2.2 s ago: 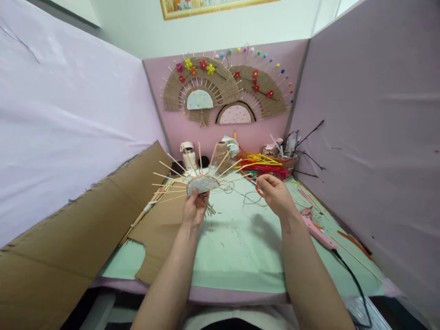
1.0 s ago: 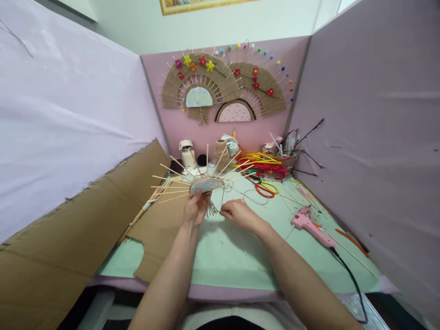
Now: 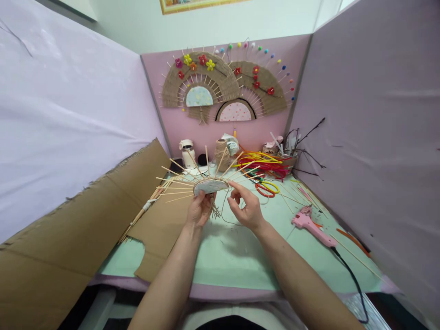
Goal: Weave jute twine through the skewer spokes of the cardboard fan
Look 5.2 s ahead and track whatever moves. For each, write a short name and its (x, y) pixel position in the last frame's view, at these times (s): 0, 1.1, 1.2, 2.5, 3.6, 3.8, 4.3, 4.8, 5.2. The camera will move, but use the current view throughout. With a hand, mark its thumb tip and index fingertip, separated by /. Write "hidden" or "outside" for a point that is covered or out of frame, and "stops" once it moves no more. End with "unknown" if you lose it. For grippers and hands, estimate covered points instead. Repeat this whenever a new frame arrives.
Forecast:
cardboard fan with skewer spokes: (210, 185) (215, 188) (215, 188) (205, 183) (207, 187) (206, 187) (208, 188) (216, 189) (219, 189)
jute twine strand: (224, 206) (225, 210) (225, 210) (228, 186) (234, 187) (236, 186) (241, 186) (234, 191) (232, 196)
left hand: (203, 188)/(204, 184) (208, 189)/(208, 186) (208, 189)/(208, 186) (199, 184)/(202, 180) (202, 187)/(201, 186) (200, 187)/(200, 186) (202, 188)/(201, 187) (211, 189)/(211, 185) (213, 191)/(217, 186)
right hand: (230, 198)/(227, 182) (230, 199)/(226, 185) (230, 197)/(226, 185) (229, 193)/(223, 192) (243, 182)/(247, 182) (251, 179)/(254, 178) (254, 178)/(258, 177) (237, 188)/(239, 186) (229, 193)/(230, 193)

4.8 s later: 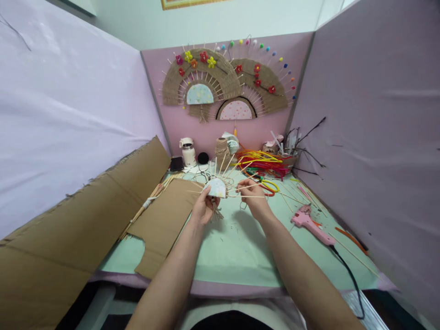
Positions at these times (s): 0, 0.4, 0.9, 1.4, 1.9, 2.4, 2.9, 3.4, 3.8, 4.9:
cardboard fan with skewer spokes: (216, 187) (219, 187) (214, 184) (218, 186) (218, 186) (219, 189) (225, 191) (228, 190) (226, 190) (220, 189)
left hand: (211, 187)/(211, 183) (213, 189)/(217, 184) (209, 186)/(213, 182) (212, 187)/(217, 182) (212, 188)/(216, 182) (215, 187)/(217, 186) (220, 189)/(220, 199) (231, 200)/(229, 188) (226, 196)/(222, 189) (213, 192)/(218, 184)
right hand: (237, 186)/(239, 184) (229, 192)/(230, 191) (248, 185)/(246, 181) (230, 192)/(230, 194) (229, 192)/(229, 194) (226, 199)/(226, 188) (223, 203)/(223, 182) (229, 190)/(237, 174) (225, 194)/(233, 176) (240, 181)/(239, 182)

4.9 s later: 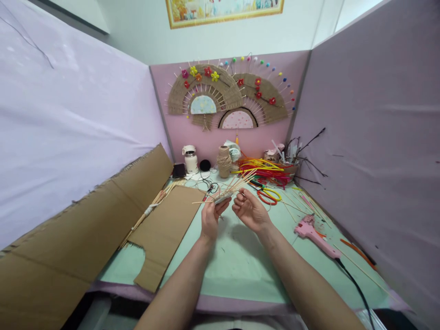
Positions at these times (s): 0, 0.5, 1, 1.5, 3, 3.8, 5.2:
cardboard fan with skewer spokes: (223, 197) (225, 199) (225, 200) (224, 202) (210, 196) (212, 195) (208, 200)
jute twine strand: (237, 192) (231, 194) (231, 194) (231, 198) (233, 196) (236, 193) (233, 197)
left hand: (216, 200)/(221, 193) (218, 201)/(224, 195) (224, 203)/(228, 197) (229, 203)/(228, 197) (215, 197)/(212, 191) (217, 198)/(215, 192) (214, 195)/(210, 197)
right hand: (243, 190)/(242, 191) (231, 201)/(229, 197) (236, 199)/(235, 204) (233, 201)/(234, 207) (247, 196)/(245, 202) (253, 188)/(253, 193) (244, 197)/(246, 203)

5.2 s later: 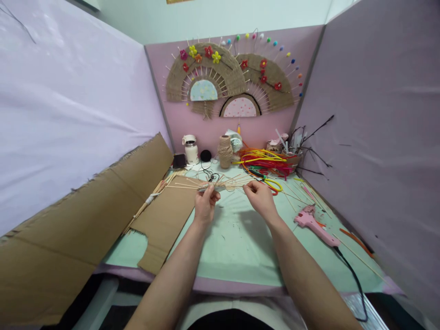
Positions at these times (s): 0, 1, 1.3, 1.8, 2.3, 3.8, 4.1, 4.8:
cardboard fan with skewer spokes: (208, 189) (206, 190) (203, 188) (215, 187) (213, 186) (217, 187) stops
jute twine strand: (234, 186) (247, 193) (246, 192) (233, 189) (231, 187) (232, 192) stops
left hand: (214, 184)/(210, 186) (215, 186)/(211, 187) (210, 183)/(204, 188) (207, 181)/(208, 186) (205, 179)/(205, 185) (207, 181)/(208, 186) stops
right hand: (245, 186)/(247, 193) (261, 177)/(256, 180) (252, 180)/(252, 188) (239, 194)/(240, 202) (235, 190)/(234, 198) (226, 193)/(229, 194) (227, 192)/(233, 194) (231, 189)/(236, 189)

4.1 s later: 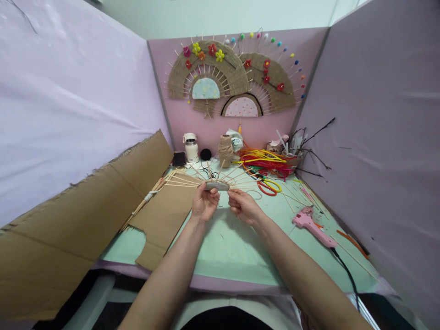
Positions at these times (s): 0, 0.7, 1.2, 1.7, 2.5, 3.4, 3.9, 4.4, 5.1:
cardboard fan with skewer spokes: (217, 185) (220, 185) (222, 185) (222, 186) (220, 186) (197, 187) (198, 186) (209, 184) (213, 184)
left hand: (206, 180)/(206, 185) (209, 179)/(214, 183) (210, 183)/(212, 183) (211, 183)/(212, 184) (215, 185)/(210, 180) (208, 182)/(194, 184) (208, 182)/(194, 184) (201, 180)/(199, 184) (205, 181)/(203, 183)
right hand: (227, 191)/(232, 193) (231, 188)/(236, 189) (230, 188)/(236, 187) (229, 189)/(234, 187) (229, 189)/(234, 185) (247, 189)/(244, 191) (254, 177)/(248, 180) unknown

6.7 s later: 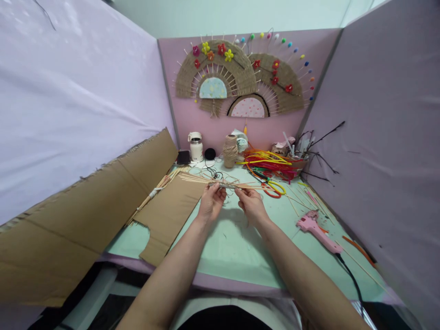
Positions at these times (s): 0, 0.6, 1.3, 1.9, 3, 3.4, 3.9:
cardboard fan with skewer spokes: (227, 185) (226, 184) (223, 182) (208, 181) (205, 180) (211, 181) (221, 183)
jute twine strand: (233, 195) (234, 194) (233, 192) (237, 186) (236, 185) (233, 186) (233, 188)
left hand: (219, 182)/(216, 182) (222, 185)/(219, 180) (222, 184)/(215, 175) (213, 179)/(202, 180) (212, 180)/(195, 175) (212, 180)/(208, 180) (214, 179)/(214, 182)
right hand: (235, 187)/(236, 188) (234, 188)/(236, 185) (234, 188)/(239, 183) (248, 184)/(256, 180) (249, 185)/(252, 184) (237, 187)/(238, 192) (236, 191)/(236, 188)

